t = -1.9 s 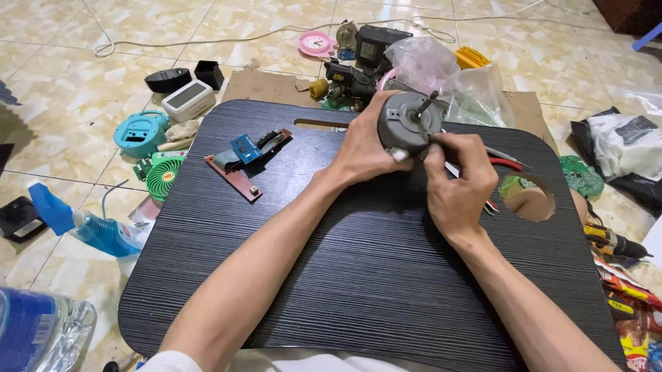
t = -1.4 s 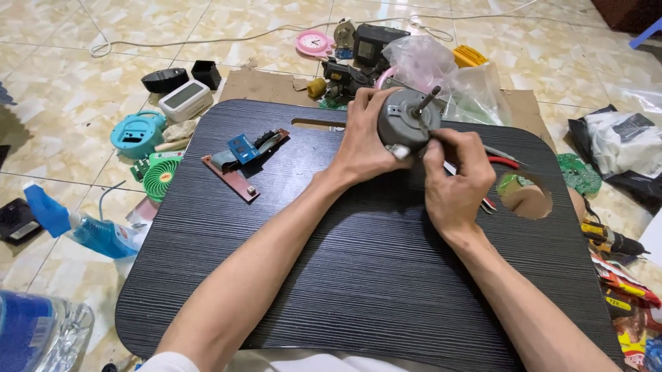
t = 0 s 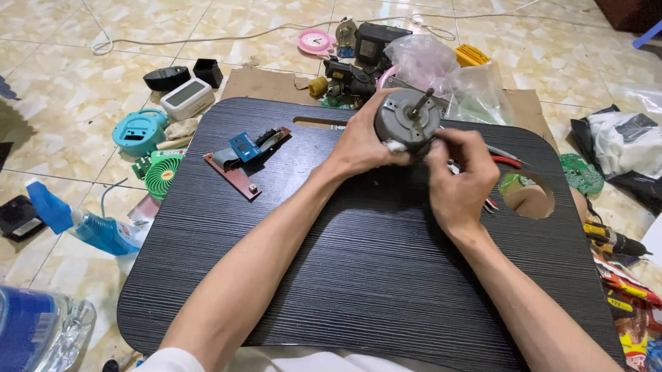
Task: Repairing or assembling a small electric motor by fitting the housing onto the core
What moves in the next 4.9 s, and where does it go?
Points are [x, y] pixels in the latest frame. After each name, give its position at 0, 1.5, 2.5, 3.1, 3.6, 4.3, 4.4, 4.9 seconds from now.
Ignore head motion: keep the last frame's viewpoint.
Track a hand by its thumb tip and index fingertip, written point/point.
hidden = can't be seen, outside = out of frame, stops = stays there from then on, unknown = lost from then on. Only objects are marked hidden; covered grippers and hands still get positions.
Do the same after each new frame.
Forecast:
right hand: [438, 138]/[436, 132] [415, 142]/[413, 138] [426, 135]/[423, 134] [411, 144]/[407, 140] [416, 139]/[412, 132] [416, 139]/[412, 135] [422, 136]/[418, 132] [426, 139]/[428, 133]

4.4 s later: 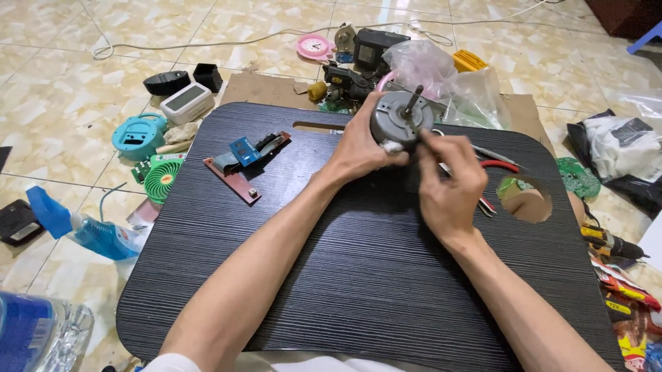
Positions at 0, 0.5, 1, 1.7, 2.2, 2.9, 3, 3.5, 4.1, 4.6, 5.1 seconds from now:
crumpled white tissue: [392, 147] [397, 150] [393, 150] [390, 148] [391, 145] [392, 145] [389, 146] [382, 156] [384, 151] [384, 154] [387, 156]
right hand: [421, 139]/[418, 135] [426, 142]/[427, 136] [420, 142]/[418, 137] [418, 144]/[415, 133] [427, 140]/[423, 128] [430, 139]/[428, 124] [427, 140]/[423, 129] [412, 148]/[410, 140] [430, 146]/[426, 136] [429, 143]/[428, 133] [426, 145]/[426, 139]

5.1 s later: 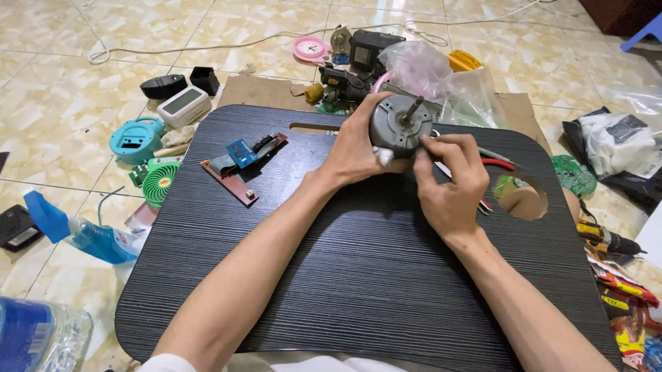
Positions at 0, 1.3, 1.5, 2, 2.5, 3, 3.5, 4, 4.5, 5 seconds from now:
right hand: [422, 145]/[421, 139] [418, 151]/[415, 143] [417, 151]/[415, 144] [413, 153]/[411, 145] [409, 155]/[406, 150] [415, 152]/[412, 146] [410, 157]/[406, 149] [413, 150]/[411, 143] [420, 144]/[416, 136] [410, 144]/[409, 138]

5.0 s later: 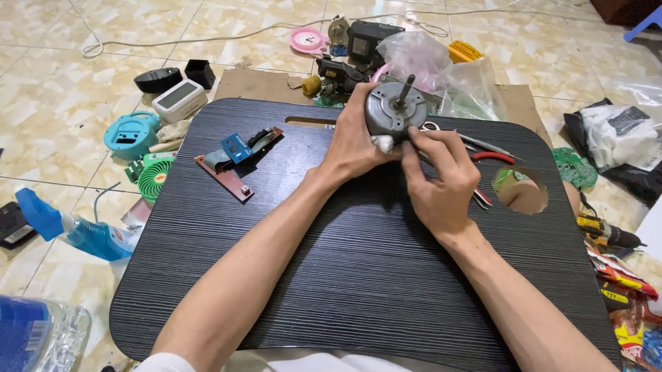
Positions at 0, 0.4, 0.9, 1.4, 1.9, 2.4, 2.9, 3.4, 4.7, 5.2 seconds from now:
crumpled white tissue: [384, 144] [388, 147] [394, 153] [394, 158] [396, 155] [397, 157] [395, 157] [398, 154] [396, 158] [396, 152]
small dark sandpaper piece: hidden hidden [431, 123] [426, 137] [424, 132] [423, 132] [422, 133] [424, 129] [425, 133] [422, 127]
left hand: [409, 147]/[387, 84] [411, 144]/[389, 86] [416, 152]/[392, 88] [409, 144]/[387, 84] [397, 143]/[384, 81] [396, 144]/[384, 84] [395, 144]/[383, 84] [395, 138]/[383, 83] [393, 144]/[383, 87] [401, 138]/[377, 84]
right hand: [406, 139]/[404, 132] [405, 142]/[407, 138] [424, 143]/[429, 120] [427, 143]/[430, 131] [421, 141]/[428, 130] [417, 138]/[424, 133] [416, 142]/[425, 134] [416, 136]/[424, 130] [416, 138]/[428, 127] [419, 135]/[422, 125]

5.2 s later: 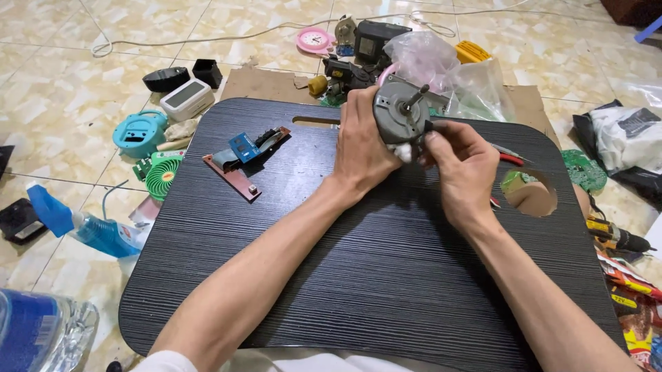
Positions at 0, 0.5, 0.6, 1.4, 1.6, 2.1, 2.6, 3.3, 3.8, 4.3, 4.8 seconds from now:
grey electric motor: [401, 113] [406, 115] [405, 115] [405, 115] [406, 115] [410, 121] [410, 121] [408, 124] [407, 126] [405, 125] [405, 141]
crumpled white tissue: [403, 152] [409, 155] [408, 155] [409, 155] [408, 155] [394, 153] [400, 159] [382, 163] [380, 177] [404, 131] [333, 162]
small dark sandpaper piece: [430, 127] [433, 126] [431, 125] [437, 118] [436, 125] [444, 123] [437, 129] [448, 144] hidden hidden hidden
left hand: [408, 138]/[386, 84] [408, 138]/[389, 86] [407, 137]/[388, 86] [407, 141]/[387, 86] [404, 143]/[388, 86] [421, 163]/[404, 90] [422, 161]/[404, 89] [418, 166]/[395, 85] [383, 180]/[378, 95] [407, 169]/[388, 97] [337, 185]/[341, 123]
right hand: [427, 135]/[431, 125] [431, 132]/[432, 121] [428, 130]/[430, 120] [430, 127]/[437, 117] [429, 129]/[437, 118] [442, 126]/[455, 120] [434, 135]/[440, 134] [453, 143]/[453, 138] [373, 187]/[381, 159] [414, 140]/[417, 133] [335, 174]/[329, 167]

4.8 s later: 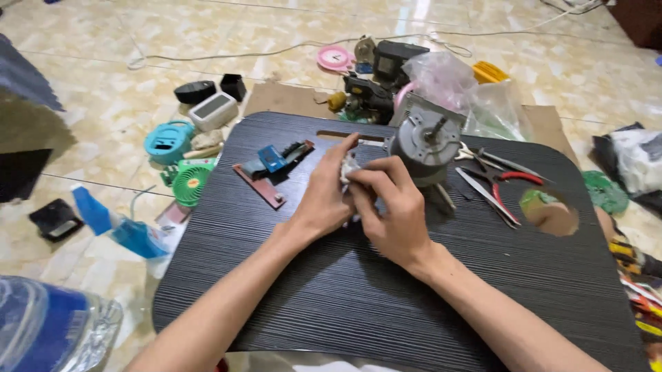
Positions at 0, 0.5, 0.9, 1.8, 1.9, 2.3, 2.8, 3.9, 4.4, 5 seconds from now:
crumpled white tissue: [351, 170] [178, 178] [162, 186] [187, 173] [197, 165] [216, 144] [210, 150] [212, 145] [213, 146] [219, 141]
blue spray bottle: [124, 229] [124, 229] [135, 215] [136, 198] [140, 187] [174, 170] [172, 175] [176, 177] [175, 179] [176, 184]
left hand: [353, 192]/[359, 133] [135, 204]/[82, 211] [143, 196]/[105, 206] [147, 155]/[99, 175] [159, 152]/[107, 165] [203, 144]/[154, 137] [198, 156]/[157, 142] [210, 157]/[167, 143] [208, 156]/[169, 143] [194, 157]/[151, 154]
right hand: [353, 182]/[348, 175] [204, 172]/[200, 168] [185, 179]/[180, 173] [206, 168]/[202, 164] [212, 161]/[207, 157] [224, 138]/[229, 140] [213, 142]/[210, 129] [215, 142]/[213, 126] [216, 142]/[214, 126] [225, 140]/[225, 124]

